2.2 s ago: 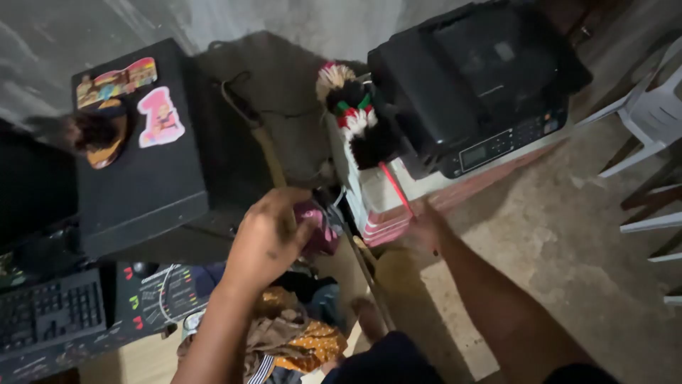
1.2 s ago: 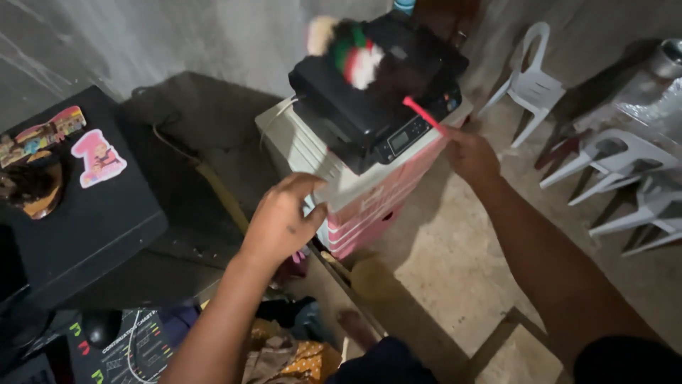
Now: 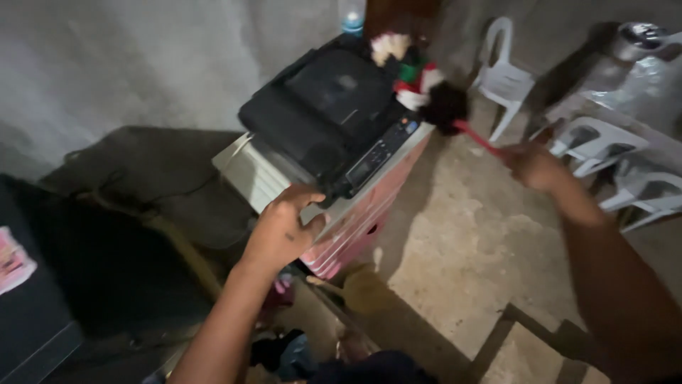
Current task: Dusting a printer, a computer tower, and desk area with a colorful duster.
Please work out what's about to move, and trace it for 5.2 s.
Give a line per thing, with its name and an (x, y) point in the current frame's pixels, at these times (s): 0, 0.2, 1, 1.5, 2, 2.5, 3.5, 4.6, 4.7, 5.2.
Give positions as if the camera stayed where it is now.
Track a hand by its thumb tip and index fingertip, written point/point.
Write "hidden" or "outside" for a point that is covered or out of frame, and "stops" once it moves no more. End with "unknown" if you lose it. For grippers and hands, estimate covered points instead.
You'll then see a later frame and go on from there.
multicolored feather duster with red handle: (432, 98) (424, 81) (321, 99) (383, 111) (353, 120) (396, 213) (392, 247) (412, 193) (418, 170) (346, 99)
left hand: (322, 217)/(320, 196) (324, 212)/(320, 194) (335, 219)/(331, 203) (322, 227)/(317, 211) (325, 219)/(322, 203) (334, 214)/(332, 198) (324, 249)/(320, 232) (340, 240)/(340, 224) (341, 240)/(341, 223) (340, 210)/(338, 194)
right hand: (497, 158)/(490, 151) (500, 162)/(496, 150) (388, 170)/(377, 150) (453, 196)/(445, 176) (433, 185)/(425, 169) (385, 303)/(381, 298) (430, 294)/(426, 279) (421, 244)/(419, 245) (416, 227)/(415, 227) (393, 159)/(386, 137)

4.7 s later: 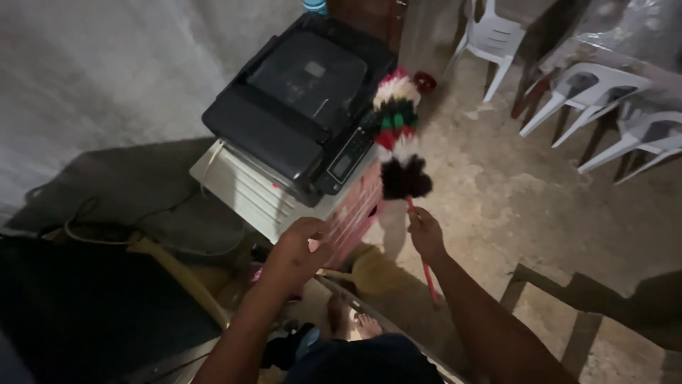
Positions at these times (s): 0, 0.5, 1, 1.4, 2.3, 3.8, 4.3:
multicolored feather duster with red handle: (403, 156) (314, 95) (342, 65) (322, 9) (236, 176) outside (218, 2)
left hand: (330, 248)/(328, 228) (323, 216)/(320, 199) (297, 213)/(292, 198) (302, 227)/(297, 209) (276, 258)/(272, 237) (281, 230)/(281, 223) (270, 230)/(270, 225)
right hand: (409, 216)/(407, 215) (373, 153)/(362, 131) (391, 111)/(370, 92) (378, 86)/(358, 54) (219, 138)/(230, 129) outside outside

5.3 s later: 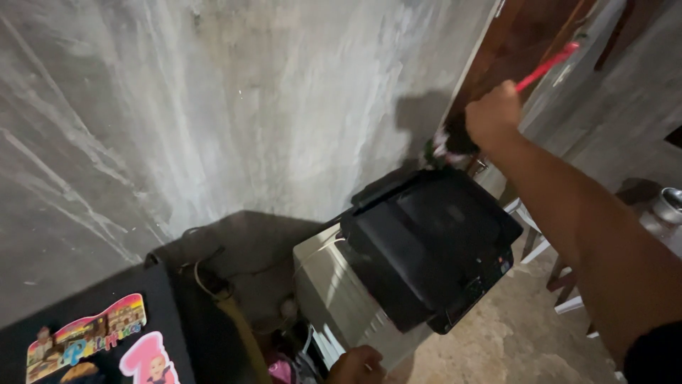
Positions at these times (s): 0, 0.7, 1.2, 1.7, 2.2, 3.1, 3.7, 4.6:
multicolored feather duster with red handle: (460, 134) (452, 122) (426, 182) (490, 229) (467, 245) (450, 279) (543, 281) (506, 377)
left hand: (380, 366)/(374, 355) (381, 365)/(380, 357) (393, 361)/(389, 350) outside/(427, 376) outside outside outside (465, 225)/(459, 218)
right hand: (480, 116)/(487, 119) (486, 107)/(491, 110) (509, 160)/(495, 155) (558, 267)/(548, 256) (532, 304)/(521, 288) (512, 351)/(501, 329) (554, 356)/(549, 336) outside

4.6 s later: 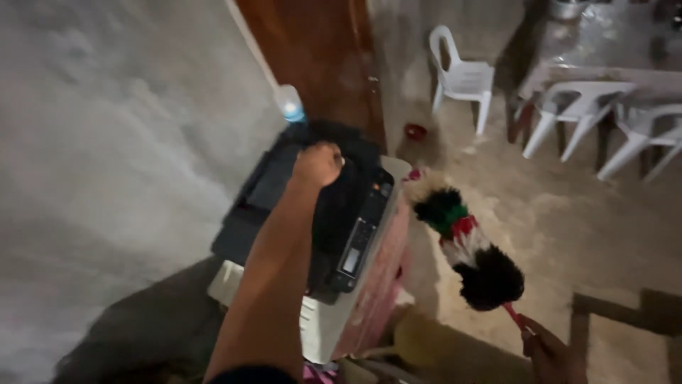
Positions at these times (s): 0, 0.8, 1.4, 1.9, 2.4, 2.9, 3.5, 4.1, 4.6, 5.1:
multicolored feather duster with red handle: (473, 254) (463, 214) (380, 192) (393, 187) (378, 173) (360, 201) (397, 179) (411, 180) (368, 198) (347, 106)
black printer lid: (293, 201) (301, 191) (302, 195) (304, 195) (304, 194) (301, 193) (298, 194) (293, 197) (291, 194) (267, 191)
left hand: (342, 161)/(337, 157) (354, 134)/(338, 129) (341, 133)/(325, 126) (346, 134)/(332, 127) (347, 133)/(332, 128) (348, 131)/(332, 124) (345, 131)/(329, 122) (345, 130)/(329, 125) (345, 128)/(332, 122) (308, 115)/(299, 111)
right hand: (528, 333)/(524, 320) (517, 284)/(515, 274) (433, 198)/(433, 202) (446, 202)/(431, 200) (420, 198)/(394, 188) (394, 210)/(367, 197) (461, 229)/(438, 203) (473, 233)/(451, 216) (425, 214)/(405, 199) (391, 135)/(377, 130)

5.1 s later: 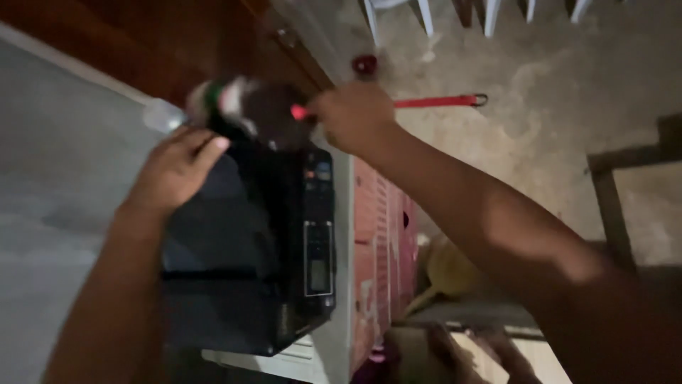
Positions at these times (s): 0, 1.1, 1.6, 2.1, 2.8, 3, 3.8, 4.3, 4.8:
multicolored feather duster with red handle: (269, 113) (395, 216) (410, 226) (427, 237) (268, 140) (232, 196) (125, 207) (82, 252) (90, 231)
black printer lid: (218, 240) (256, 204) (247, 204) stops
left hand: (224, 141)/(216, 136) (318, 129)/(302, 121) (290, 187)/(278, 173) (326, 360)/(316, 350) (318, 366)/(313, 358) (301, 356)/(297, 346) (322, 278)/(302, 267) (325, 277)/(317, 258) (313, 282)/(314, 263)
right hand: (335, 130)/(316, 127) (490, 264)/(485, 249) unknown

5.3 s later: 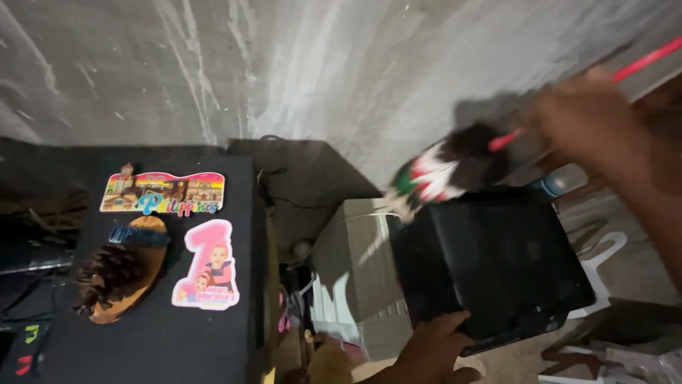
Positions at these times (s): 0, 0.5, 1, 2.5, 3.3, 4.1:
multicolored feather duster with red handle: (456, 165) (406, 237) hidden (353, 155) (351, 156) (356, 139)
left hand: (474, 378)/(468, 349) (435, 343)/(435, 322) (389, 286)/(403, 286) (389, 216)/(396, 211) (406, 219)/(409, 206) (404, 226)/(407, 215)
right hand: (538, 132)/(537, 129) (481, 284)/(479, 288) unknown

